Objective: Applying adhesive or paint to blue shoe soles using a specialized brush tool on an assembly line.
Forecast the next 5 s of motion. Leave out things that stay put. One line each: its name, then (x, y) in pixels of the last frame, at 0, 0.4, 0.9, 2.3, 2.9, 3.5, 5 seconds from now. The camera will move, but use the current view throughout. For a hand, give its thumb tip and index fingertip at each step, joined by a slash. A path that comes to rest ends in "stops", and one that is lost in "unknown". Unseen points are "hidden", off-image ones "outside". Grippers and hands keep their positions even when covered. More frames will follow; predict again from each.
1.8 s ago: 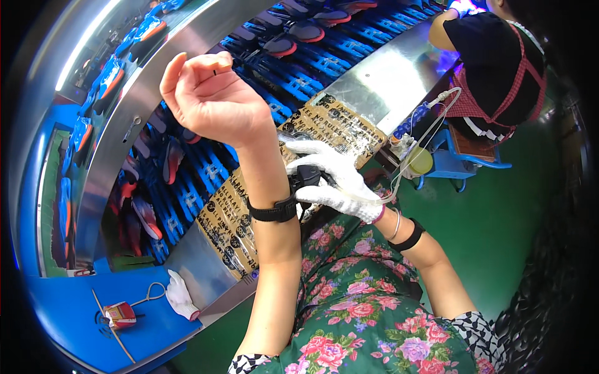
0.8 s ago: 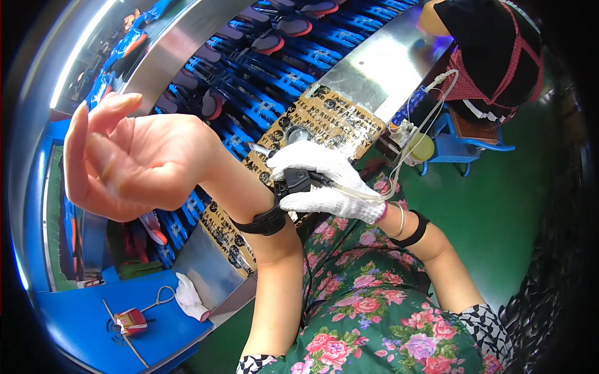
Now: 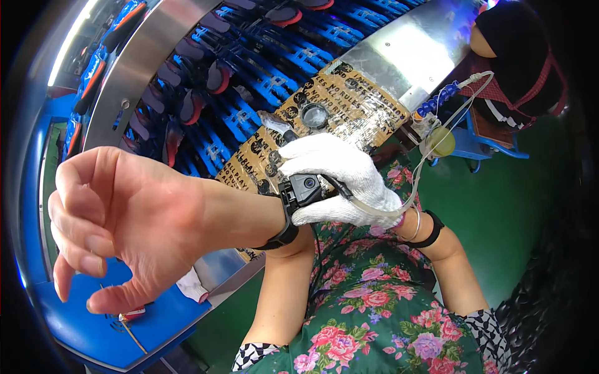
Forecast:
glue brush with black handle and feed tube: (307, 153) (307, 153) (311, 143) (319, 132) (309, 142) (323, 130) (317, 140)
left hand: (86, 302)/(76, 294) (96, 305)/(88, 296) (84, 246)/(77, 239) (134, 144)/(128, 146) (182, 116)/(176, 115) (174, 119)/(168, 116) (159, 131)/(153, 129)
right hand: (299, 217)/(289, 171) (302, 220)/(287, 172) (303, 207)/(296, 184) (311, 172)/(305, 152) (306, 183)/(303, 174) (314, 161)/(309, 154) (306, 186)/(312, 178)

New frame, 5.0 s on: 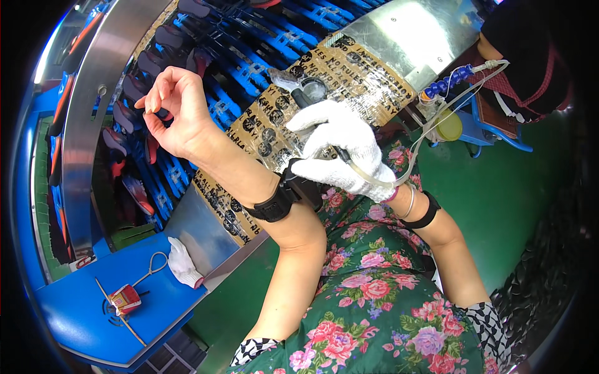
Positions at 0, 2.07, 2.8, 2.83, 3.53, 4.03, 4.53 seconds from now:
glue brush with black handle and feed tube: (316, 119) (336, 101) (350, 88) (351, 89) (329, 107) (332, 97) (343, 137)
blue shoe sole: hidden hidden hidden hidden hidden (264, 176) (293, 176)
right hand: (303, 169)/(310, 160) (331, 109)/(322, 96) (358, 92)/(335, 81) (360, 92)/(335, 81) (316, 110)/(310, 101) (318, 101)/(314, 91) (328, 152)/(320, 134)

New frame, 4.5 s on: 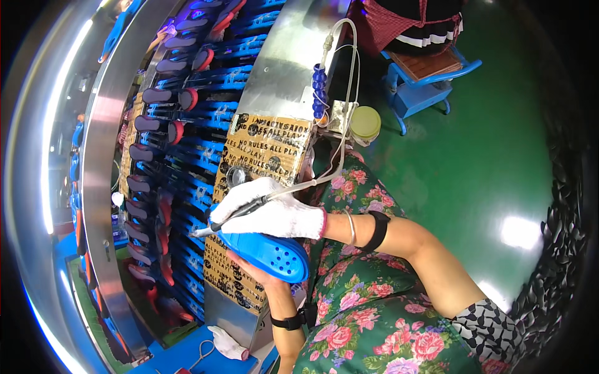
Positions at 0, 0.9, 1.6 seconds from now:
glue brush with black handle and feed tube: (239, 212) (240, 226) (242, 253)
blue shoe sole: (259, 248) (260, 228) (252, 227)
left hand: (229, 253)/(247, 221) (223, 247)/(235, 209) (231, 262)/(245, 222)
right hand: (230, 229)/(221, 220) (241, 234)/(232, 226) (247, 263)/(230, 260)

